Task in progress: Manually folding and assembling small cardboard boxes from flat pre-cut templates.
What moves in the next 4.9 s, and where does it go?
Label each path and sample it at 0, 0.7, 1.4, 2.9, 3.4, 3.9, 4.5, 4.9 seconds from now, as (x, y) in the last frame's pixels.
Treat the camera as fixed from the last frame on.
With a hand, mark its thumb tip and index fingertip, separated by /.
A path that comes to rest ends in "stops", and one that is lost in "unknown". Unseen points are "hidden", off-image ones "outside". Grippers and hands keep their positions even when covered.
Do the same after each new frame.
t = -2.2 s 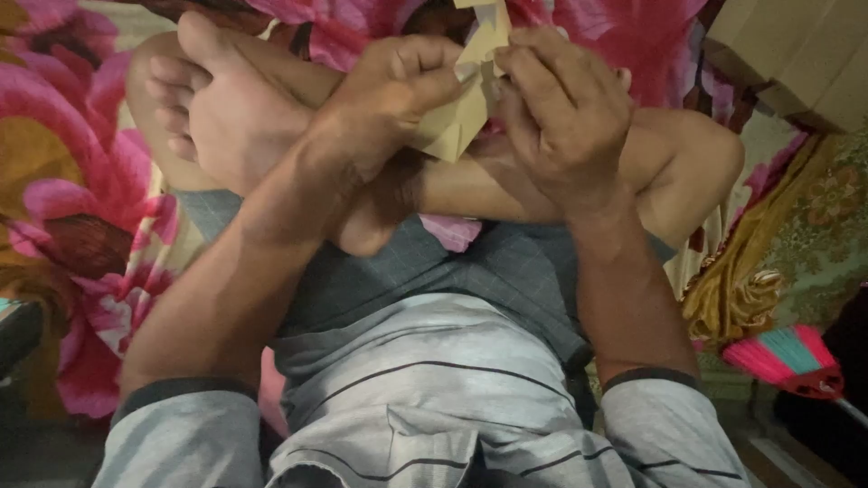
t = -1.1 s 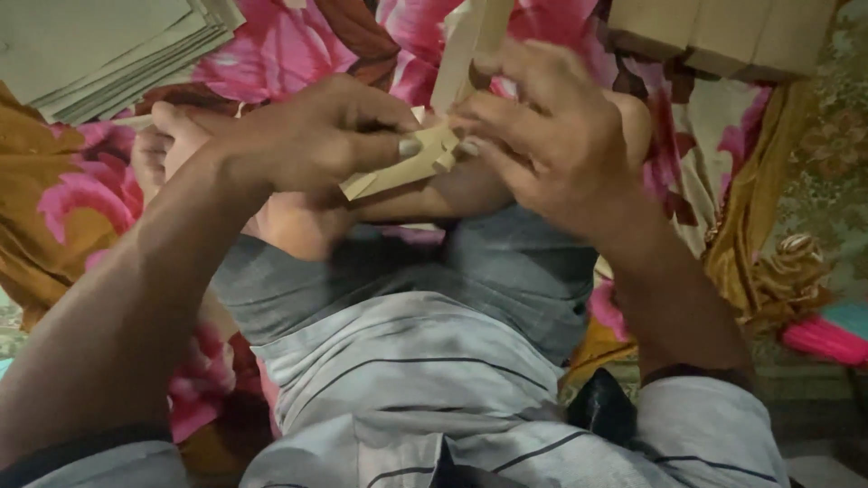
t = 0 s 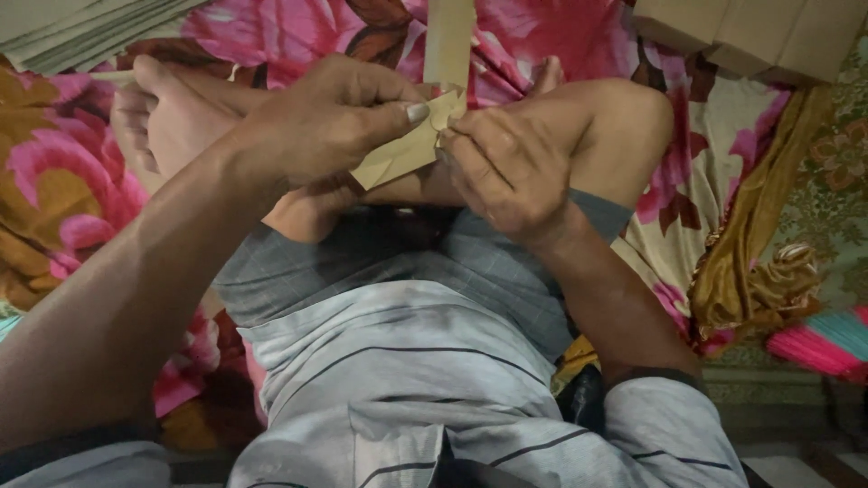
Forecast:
brown cardboard box: (426, 115) (422, 115) (416, 113) (402, 111) stops
left hand: (429, 109)/(432, 141) (421, 108)/(423, 131) (414, 89)/(410, 122) (407, 103)/(397, 132) (401, 104)/(409, 114) (396, 114)/(437, 88) (412, 113)/(436, 95) (413, 123)/(435, 102)
right hand: (449, 142)/(448, 133) (456, 131)/(454, 131) (451, 129)/(448, 126) (439, 123)/(432, 116) (428, 126)/(425, 127) (434, 123)/(432, 124) (436, 124)/(442, 119) (436, 127)/(440, 120)

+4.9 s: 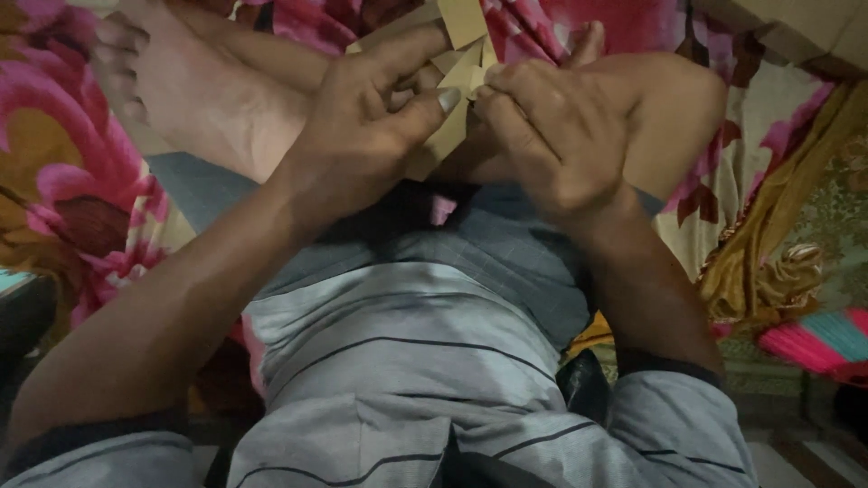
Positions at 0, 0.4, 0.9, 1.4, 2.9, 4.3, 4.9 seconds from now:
brown cardboard box: (448, 79) (445, 76) (434, 72) (423, 68) (369, 49) (337, 71) (340, 71)
left hand: (458, 92)/(485, 68) (459, 94)/(479, 90) (450, 86)/(465, 93) (437, 82)/(456, 86) (449, 149)/(433, 98) (381, 128)/(371, 124) (375, 123)/(368, 108)
right hand: (481, 99)/(489, 91) (484, 100)/(490, 97) (483, 102)/(493, 88) (469, 98)/(481, 92) (515, 71)/(500, 58) (449, 75)/(449, 50) (447, 70)/(443, 53)

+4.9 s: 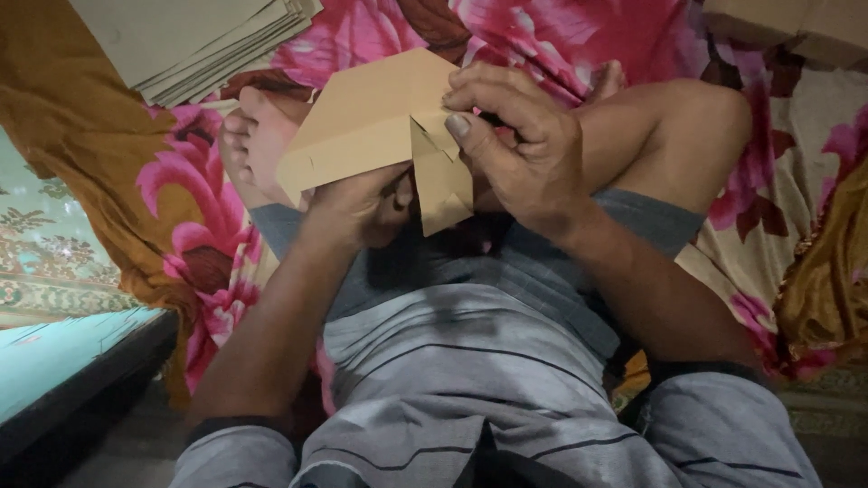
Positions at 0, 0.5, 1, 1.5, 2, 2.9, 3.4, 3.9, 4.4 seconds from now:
brown cardboard box: (380, 129) (381, 129) (385, 122) (385, 116) (385, 116) (386, 115) (383, 115) (377, 110) (376, 112)
left hand: (413, 167)/(407, 156) (406, 196)/(421, 173) (418, 170)/(395, 166) (409, 180)/(411, 184) (418, 161)/(414, 135) (421, 163)/(414, 134) (421, 177)/(416, 163) (418, 166)/(436, 177) (423, 163)/(429, 160)
right hand: (455, 117)/(450, 105) (455, 118)/(451, 103) (450, 125)/(444, 112) (436, 160)/(439, 121) (454, 147)/(445, 115) (445, 134)/(445, 104) (433, 143)/(437, 111) (448, 135)/(443, 107) (445, 133)/(439, 109)

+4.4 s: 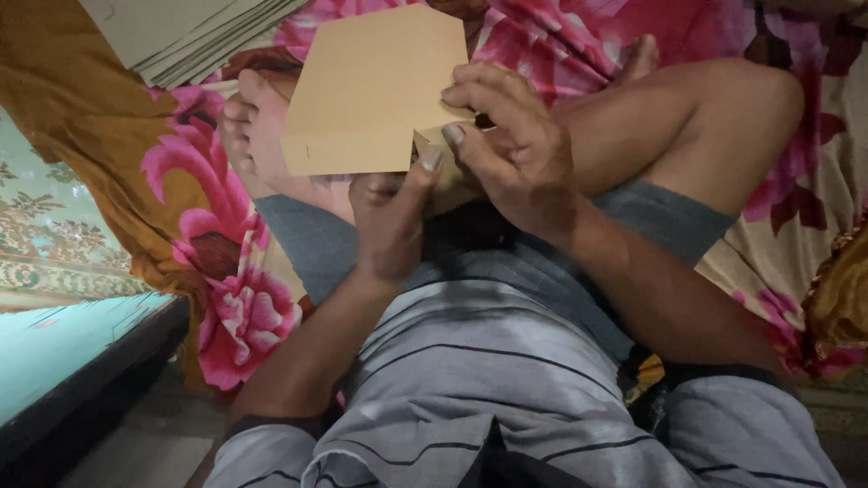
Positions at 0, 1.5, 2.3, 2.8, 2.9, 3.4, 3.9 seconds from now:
brown cardboard box: (382, 102) (421, 30) outside outside outside (461, 58) (481, 65)
left hand: (433, 157)/(440, 153) outside (452, 11)/(464, 21) (447, 171)/(461, 156) (356, 100)/(364, 102) (355, 63)/(394, 36) (395, 59)/(433, 50)
right hand: (458, 125)/(451, 98) (449, 170)/(429, 157) (612, 31)/(586, 35) outside/(629, 13) outside (494, 11)/(482, 40) (450, 35)/(441, 74)

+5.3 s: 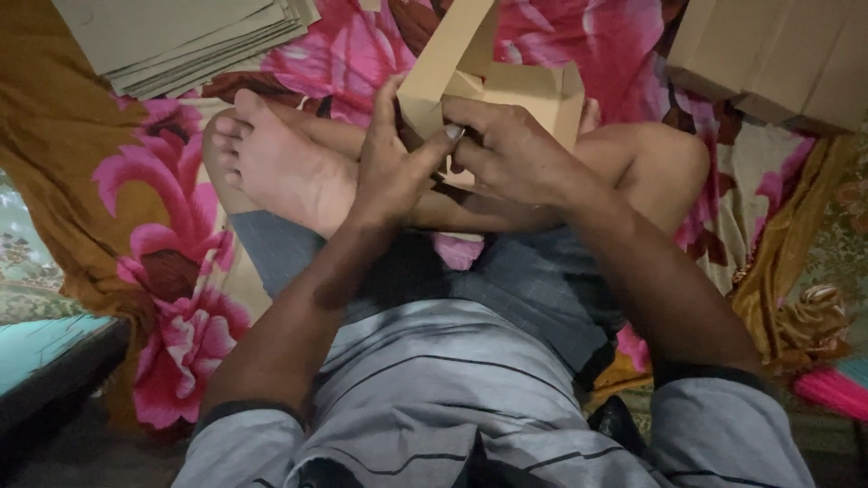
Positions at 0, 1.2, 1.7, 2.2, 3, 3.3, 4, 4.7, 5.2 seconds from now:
brown cardboard box: (491, 92) (511, 110) (524, 151) (524, 159) (527, 163) (526, 158) (425, 61) (472, 77) (475, 83)
left hand: (451, 129)/(417, 77) (408, 101)/(404, 89) (422, 117)/(424, 98) (445, 128)/(441, 103) (448, 129)/(442, 107) (453, 129)/(425, 75) (398, 97)/(370, 42) (415, 79)/(407, 39) (425, 79)/(411, 40)
right hand: (453, 143)/(458, 147) (464, 168)/(450, 160) (481, 176)/(459, 162) (451, 182)/(450, 176) (448, 189)/(465, 188) (449, 182)/(461, 184) (438, 97)/(429, 112) (446, 102)/(450, 116) (445, 101)/(449, 109)

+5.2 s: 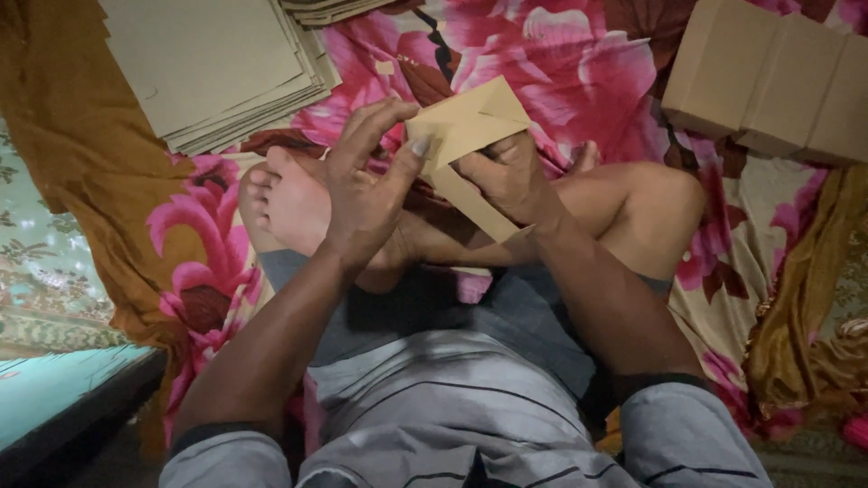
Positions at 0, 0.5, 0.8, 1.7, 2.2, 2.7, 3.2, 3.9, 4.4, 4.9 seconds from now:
brown cardboard box: (468, 138) (464, 141) (459, 142) (450, 150) (447, 143) (457, 127) (461, 112) (471, 107) (485, 111) (493, 116)
left hand: (424, 137)/(411, 107) (425, 143)/(411, 115) (420, 143)/(408, 116) (406, 153)/(397, 125) (415, 170)/(379, 125) (453, 193)/(385, 144) (466, 193)/(395, 127) (417, 166)/(396, 123) (414, 158)/(428, 117) (412, 159)/(429, 125)
right hand: (444, 153)/(447, 160) (447, 163)/(448, 169) (430, 155)/(427, 149) (429, 173)/(425, 135) (429, 158)/(425, 161) (447, 143)/(433, 142) (443, 131)/(439, 146) (449, 129)/(441, 105) (452, 134)/(448, 122) (452, 137)/(448, 123)

